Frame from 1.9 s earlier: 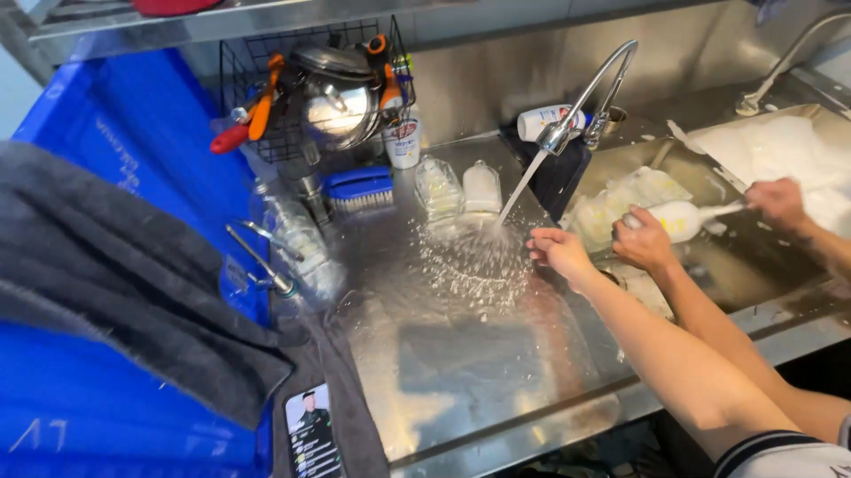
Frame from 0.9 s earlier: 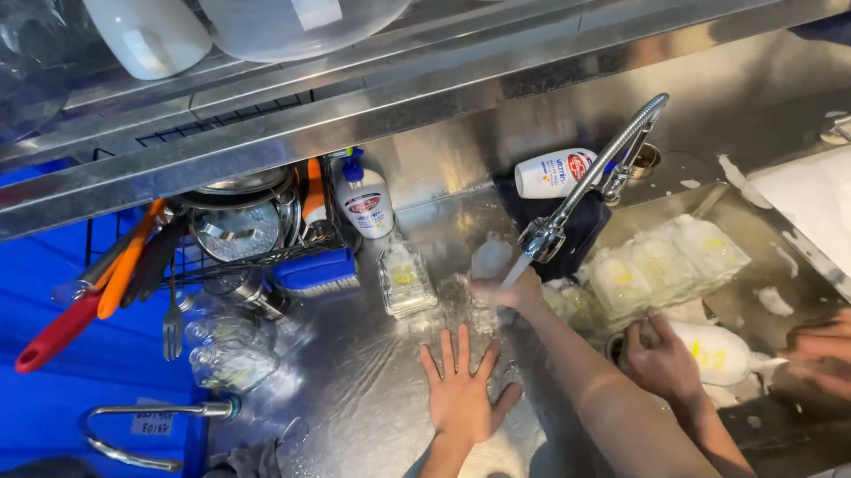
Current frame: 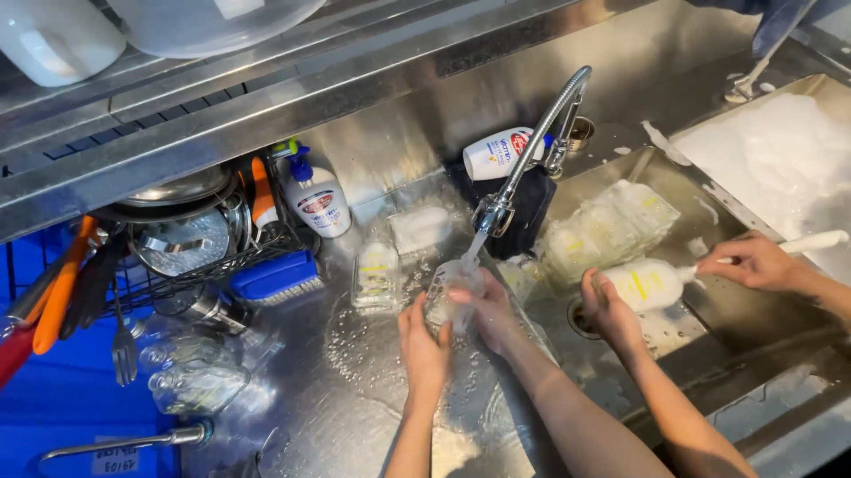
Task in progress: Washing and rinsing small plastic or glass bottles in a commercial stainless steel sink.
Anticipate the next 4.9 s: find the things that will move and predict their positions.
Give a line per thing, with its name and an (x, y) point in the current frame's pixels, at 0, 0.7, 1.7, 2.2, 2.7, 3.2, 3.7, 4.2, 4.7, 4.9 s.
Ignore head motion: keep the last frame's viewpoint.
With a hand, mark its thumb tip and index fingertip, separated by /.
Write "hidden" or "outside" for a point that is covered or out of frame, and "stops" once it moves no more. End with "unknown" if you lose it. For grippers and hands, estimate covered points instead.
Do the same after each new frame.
clear flat bottle with yellow lettering: (452, 292) (462, 279) (464, 281) (456, 269) (457, 250) (450, 267) (461, 275) (457, 279) (441, 269) (448, 256)
left hand: (454, 327)/(423, 296) (461, 374)/(393, 322) (459, 373)/(390, 320) (457, 377)/(388, 322) (457, 372)/(387, 318) (529, 391)/(479, 317) (533, 394)/(479, 318) (531, 388)/(476, 319) stops
right hand: (449, 289)/(456, 269) (464, 271)/(472, 249) (471, 256)/(444, 262) (472, 256)/(452, 251) (479, 246)/(433, 265) (452, 272)/(472, 236) (456, 280)/(461, 251) (462, 274)/(460, 256) (448, 259)/(443, 242) (446, 239)/(429, 247)

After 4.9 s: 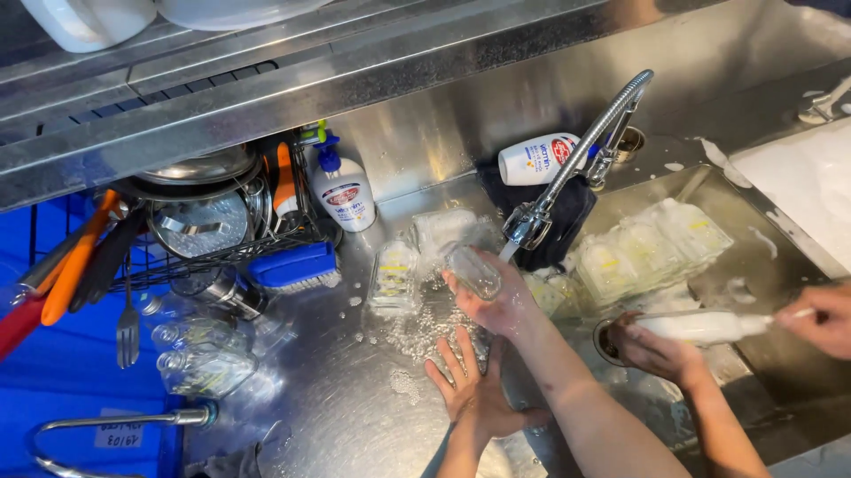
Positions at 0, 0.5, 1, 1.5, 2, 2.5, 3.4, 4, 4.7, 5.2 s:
clear flat bottle with yellow lettering: (395, 276) (395, 276) (396, 268) (396, 281) (486, 296) (484, 293) (474, 294) (462, 282) (476, 261) (474, 261)
clear flat bottle with yellow lettering: (471, 270) (467, 249) (471, 288) (409, 257) (388, 280) stops
left hand: (550, 421)/(496, 336) (547, 420)/(496, 336) (426, 300)/(400, 283) (417, 302)/(380, 276) (502, 353)/(454, 288) (514, 402)/(449, 320) (512, 402)/(449, 321) (501, 399)/(451, 319) (511, 398)/(449, 318) (509, 397)/(447, 316)
right hand: (470, 249)/(451, 255) (477, 255)/(446, 262) (476, 262)/(499, 248) (401, 292)/(415, 269) (472, 292)/(489, 275) (470, 288)/(484, 263) (483, 278)/(511, 270) (468, 281)/(464, 270) (484, 265)/(453, 268) (487, 259)/(454, 268)

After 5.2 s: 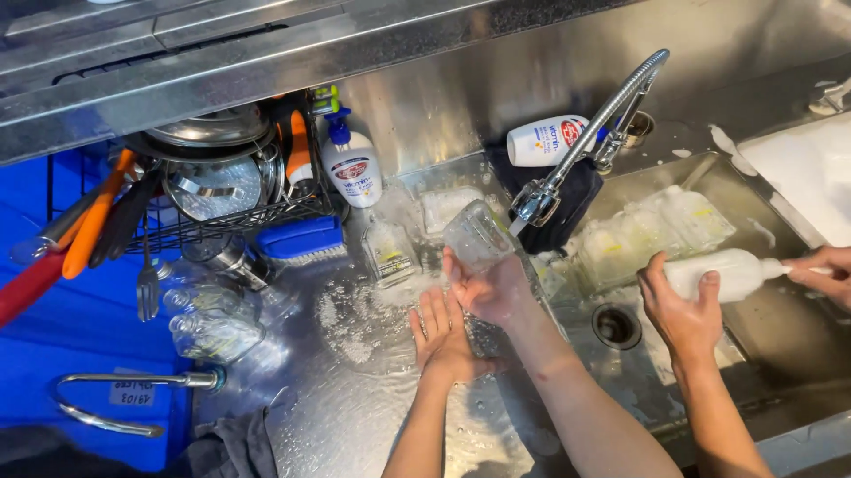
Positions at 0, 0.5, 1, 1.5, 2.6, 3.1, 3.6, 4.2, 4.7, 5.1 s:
clear flat bottle with yellow lettering: (477, 239) (484, 258) (486, 264) (485, 264) (472, 255) (470, 221) (468, 220) (388, 252) stops
clear flat bottle with yellow lettering: (390, 252) (390, 252) (393, 244) (393, 270) (393, 270) (393, 270) (393, 270) (388, 281) (409, 251) (409, 251)
clear flat bottle with yellow lettering: (448, 208) (448, 208) (448, 208) (448, 208) (448, 208) (448, 208) (448, 208) (448, 208) (447, 213) (468, 277)
left hand: (506, 370)/(448, 292) (510, 359)/(460, 298) (425, 299)/(411, 265) (477, 345)/(450, 306) (512, 390)/(472, 327) (513, 391)/(471, 330) (514, 390)/(471, 327) (437, 304)/(404, 288) (407, 295)/(394, 255) (401, 294)/(393, 257)
right hand: (490, 237)/(457, 244) (484, 252)/(531, 232) (482, 267)/(497, 241) (481, 265)/(494, 239) (466, 243)/(466, 243) (483, 218)/(454, 238) (491, 213)/(466, 244) (378, 251)/(402, 232) (416, 247)/(439, 203) (473, 306)/(454, 260)

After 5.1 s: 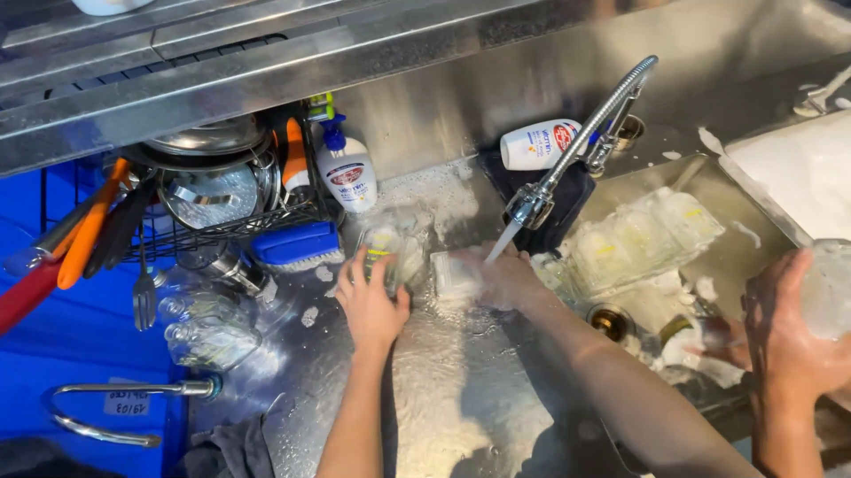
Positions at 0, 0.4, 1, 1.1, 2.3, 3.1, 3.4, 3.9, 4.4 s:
clear flat bottle with yellow lettering: (464, 275) (481, 279) (486, 269) (488, 267) (479, 269) (462, 215) (461, 212) (488, 245) (476, 261)
left hand: (398, 294)/(390, 257) (401, 278)/(372, 251) (409, 284)/(383, 262) (414, 282)/(383, 257) (520, 367)/(468, 293) (494, 353)/(471, 285) (494, 353)/(472, 287) (518, 361)/(471, 288) (501, 368)/(440, 286)
right hand: (469, 304)/(450, 260) (475, 300)/(476, 248) (467, 275)/(490, 233) (460, 278)/(496, 234) (470, 247)/(459, 234) (474, 201)/(441, 217) (470, 204)/(442, 219) (489, 240)/(518, 222) (468, 262)/(496, 234)

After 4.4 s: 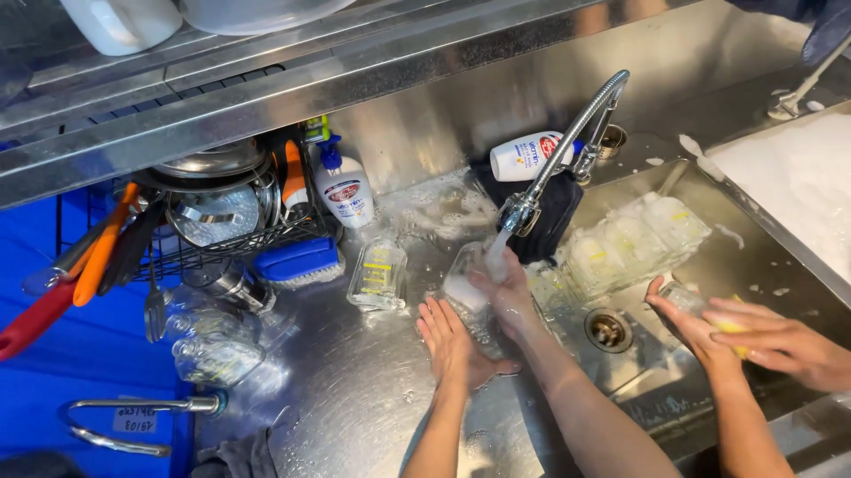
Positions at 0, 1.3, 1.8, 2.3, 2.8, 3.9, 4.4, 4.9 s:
clear flat bottle with yellow lettering: (475, 275) (454, 258) (460, 242) (464, 244) (474, 276) (475, 287) (472, 245) (470, 230)
left hand: (504, 381)/(442, 302) (512, 373)/(438, 303) (494, 376)/(442, 303) (509, 373)/(439, 304) (523, 373)/(440, 306) stops
right hand: (468, 278)/(495, 250) (456, 239)/(437, 246) (481, 231)/(440, 241) (506, 230)/(444, 245) (470, 281)/(483, 250) (483, 264)/(484, 251) (484, 238)/(465, 238) (480, 245)/(453, 250)

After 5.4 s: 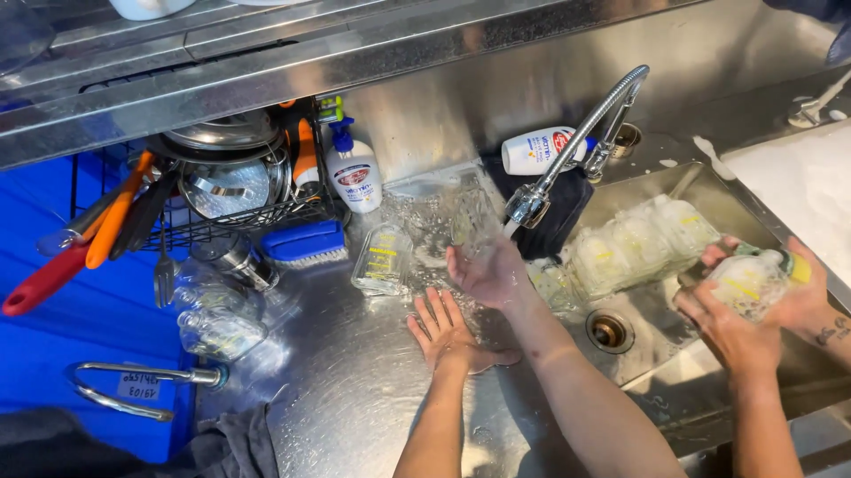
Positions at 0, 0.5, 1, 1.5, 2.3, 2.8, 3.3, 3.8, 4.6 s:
clear flat bottle with yellow lettering: (475, 227) (483, 261) (490, 278) (482, 273) (489, 264) (469, 237) (469, 227) (449, 232) (435, 244)
left hand: (517, 362)/(442, 289) (520, 367)/(443, 293) (509, 315)/(469, 271) (459, 304)/(442, 293) (529, 382)/(463, 310) (528, 382)/(464, 310) (527, 381)/(464, 308) (527, 380)/(474, 316) (406, 286)/(379, 247)
right hand: (481, 235)/(466, 242) (468, 268)/(486, 236) (488, 269)/(500, 243) (482, 275)/(500, 249) (497, 244)/(492, 236) (470, 230)/(460, 226) (478, 227)/(445, 241) (467, 220)/(451, 225) (461, 251)/(463, 245)

